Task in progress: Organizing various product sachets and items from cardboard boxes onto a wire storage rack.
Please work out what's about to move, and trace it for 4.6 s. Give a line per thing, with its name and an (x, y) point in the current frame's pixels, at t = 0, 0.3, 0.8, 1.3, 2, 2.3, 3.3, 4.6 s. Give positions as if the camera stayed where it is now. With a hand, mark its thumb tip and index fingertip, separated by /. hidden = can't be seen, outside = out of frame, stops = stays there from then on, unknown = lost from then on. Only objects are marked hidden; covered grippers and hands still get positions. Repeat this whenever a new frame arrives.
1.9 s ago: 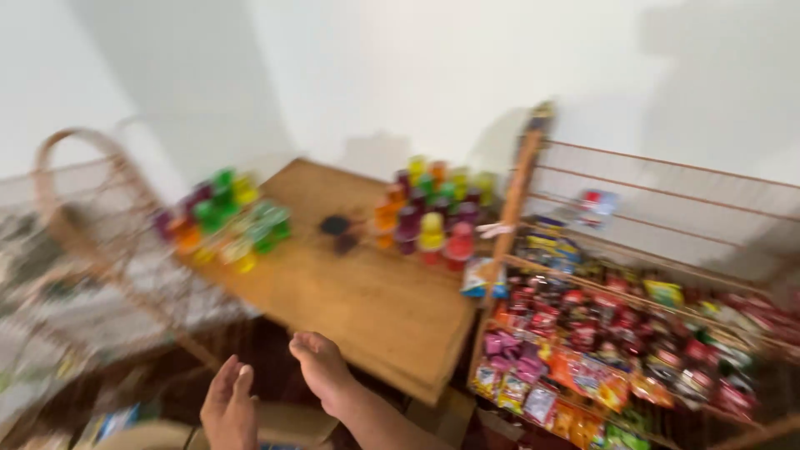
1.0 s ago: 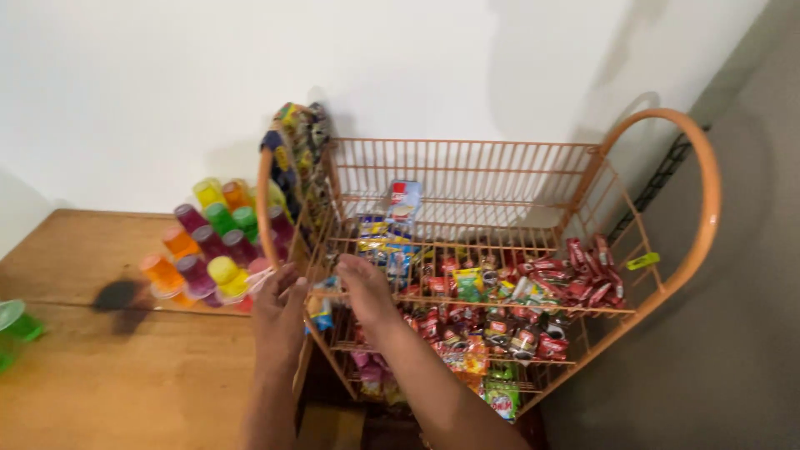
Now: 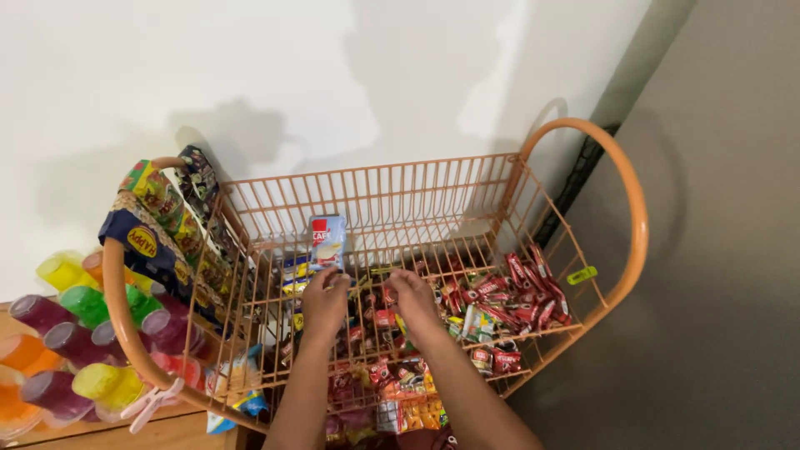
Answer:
light blue coffee sachet: (326, 241) (327, 236) (349, 269) (354, 298) (387, 315) (376, 315) (373, 307) (330, 339)
yellow and green sachet: (421, 323) (421, 323) (421, 323) (411, 330) (441, 287) (448, 284) (404, 290) (379, 305)
left hand: (347, 277)/(336, 268) (343, 269)/(329, 246) (339, 281)/(326, 268) (350, 300)/(347, 297) (381, 311)/(372, 295) (369, 313)/(362, 302) (365, 312)/(358, 298) (323, 362)/(299, 353)
right hand: (394, 272)/(388, 271) (377, 295)/(376, 289) (356, 313)/(361, 315) (410, 300)/(417, 298) (440, 285)/(451, 288) (451, 288)/(451, 290) (397, 299)/(414, 287) (377, 323)/(380, 309)

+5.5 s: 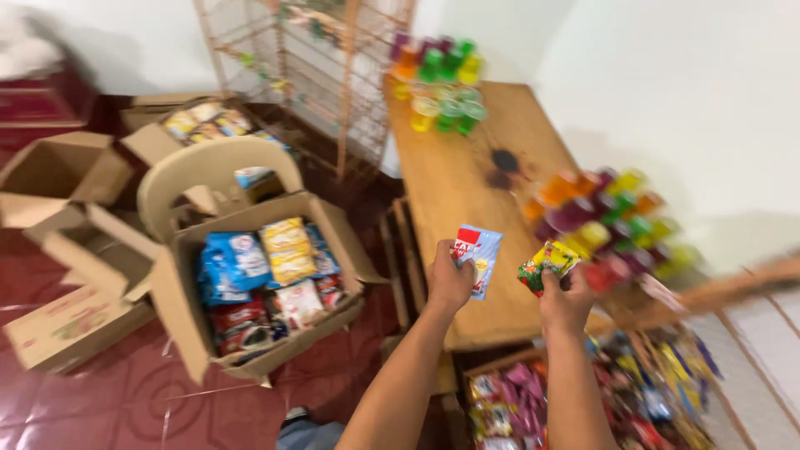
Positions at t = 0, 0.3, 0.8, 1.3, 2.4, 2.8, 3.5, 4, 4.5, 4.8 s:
light blue coffee sachet: (476, 259) (379, 226) (242, 250) (226, 307) hidden hidden hidden hidden hidden hidden
yellow and green sachet: (548, 265) (443, 219) (296, 217) (269, 274) (256, 301) (244, 294) (237, 295) (237, 295) hidden hidden
left hand: (469, 260)/(457, 245) (372, 230)/(356, 216) (241, 257)/(222, 252) (228, 311)/(209, 310) (234, 298)/(230, 295) (234, 293)/(229, 295) (267, 257)/(263, 254) (343, 215)/(342, 207) (486, 240)/(486, 232) (607, 307)/(606, 298)
right hand: (547, 270)/(553, 261) (449, 227)/(452, 218) (305, 225)/(306, 216) (276, 277)/(280, 270) (258, 303)/(267, 296) (256, 295)/(266, 294) (279, 247)/(287, 246) (370, 212)/(379, 210) (511, 247)/(515, 245) (635, 329)/(638, 323)

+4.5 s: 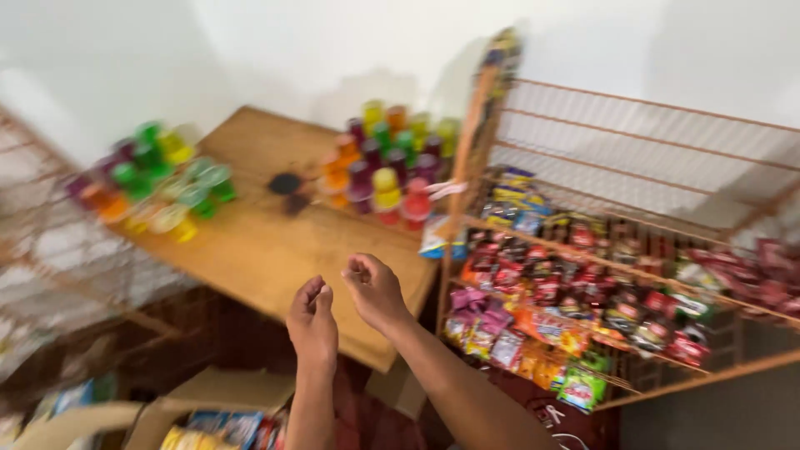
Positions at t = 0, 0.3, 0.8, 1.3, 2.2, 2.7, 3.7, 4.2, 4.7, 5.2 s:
yellow, green and white sachet: (698, 276) (698, 276) (698, 276) (682, 274) (664, 245) (658, 251) (655, 249) (679, 245) (688, 235) (689, 250)
bunch of red Nescafe sticks: (756, 275) (756, 275) (756, 275) (756, 275) (756, 275) (771, 255) (736, 210) (739, 246) (738, 240) (760, 251)
left hand: (323, 289)/(318, 279) (444, 237)/(438, 228) (630, 230)/(619, 222) (678, 257)/(672, 252) (668, 239)/(671, 252) (676, 241)/(664, 259) (671, 241)/(653, 259) (700, 229)/(689, 240) (703, 239)/(705, 242) (712, 247)/(691, 249)
right hand: (345, 273)/(348, 264) (473, 230)/(471, 221) (677, 237)/(683, 230) (678, 261)/(712, 255) (708, 249)/(707, 238) (730, 262)/outside (768, 223)/(787, 214) (758, 268)/(768, 251) (746, 267)/(762, 246) (769, 257)/(790, 249)

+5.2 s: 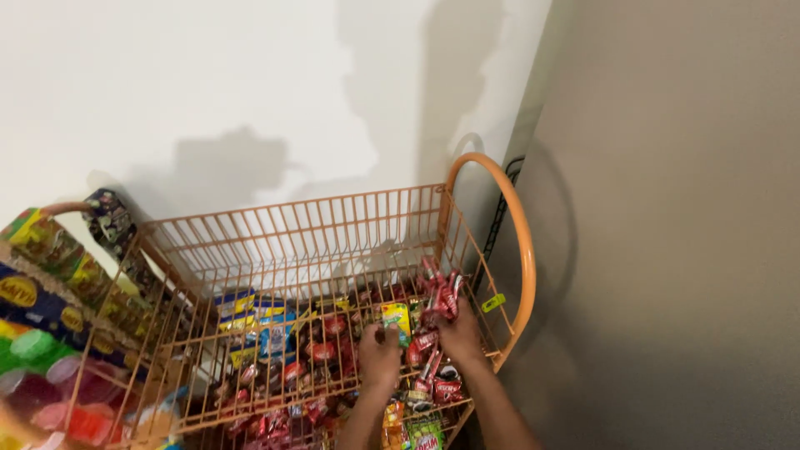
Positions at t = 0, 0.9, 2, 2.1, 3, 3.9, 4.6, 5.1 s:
yellow, green and white sachet: (395, 320) (386, 319) (134, 439) outside outside outside hidden hidden
bunch of red Nescafe sticks: (436, 300) (425, 313) (218, 410) outside outside outside outside outside
left hand: (395, 325)/(388, 328) (388, 324)/(377, 324) outside outside outside outside outside outside
right hand: (434, 313)/(445, 297) (422, 321)/(428, 305) (237, 399)/(248, 352) (199, 433)/(207, 381) outside outside outside outside

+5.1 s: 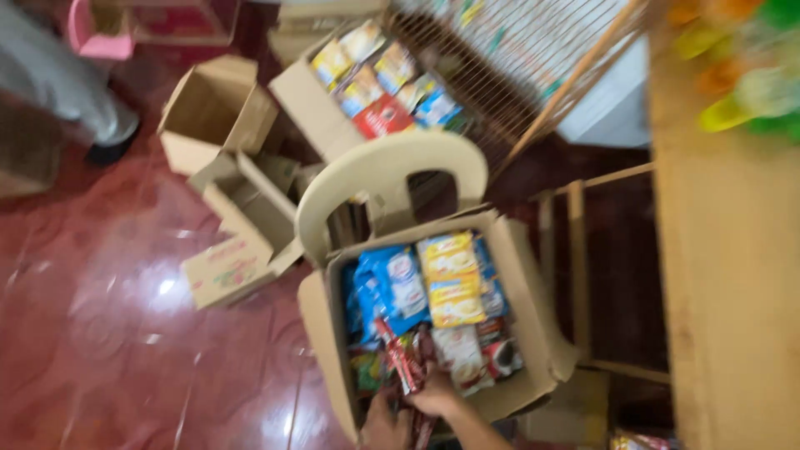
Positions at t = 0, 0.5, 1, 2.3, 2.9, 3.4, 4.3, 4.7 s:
bunch of red Nescafe sticks: (405, 363) (413, 354) (432, 349) hidden hidden hidden hidden hidden
left hand: (401, 412)/(392, 391) (403, 388)/(391, 386) (443, 338)/(446, 335) outside outside outside outside outside
right hand: (404, 399)/(422, 371) (441, 362)/(432, 356) (532, 364)/(512, 357) outside outside outside outside outside

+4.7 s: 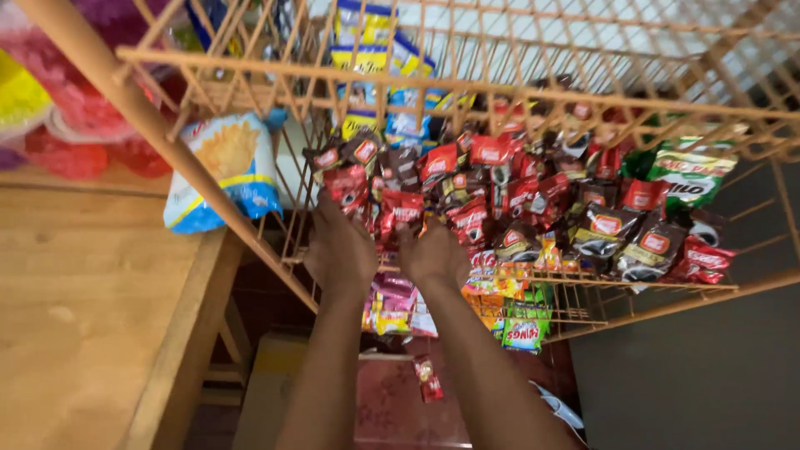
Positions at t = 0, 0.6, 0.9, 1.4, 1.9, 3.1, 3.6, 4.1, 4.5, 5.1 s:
red Nescafe sachet: (346, 191) (374, 202) (373, 198) (339, 231) (275, 299) hidden hidden hidden outside outside
red Nescafe sachet: (400, 214) (422, 215) (421, 213) (406, 228) (421, 273) outside hidden hidden outside outside
left hand: (359, 219)/(319, 192) (368, 225)/(350, 204) (374, 224)/(351, 207) (344, 257)/(325, 223) (325, 313)/(292, 282) unknown
right hand: (397, 227)/(426, 221) (420, 226)/(451, 221) (418, 228)/(446, 229) (406, 238)/(430, 220) (420, 293)/(442, 269) outside unknown

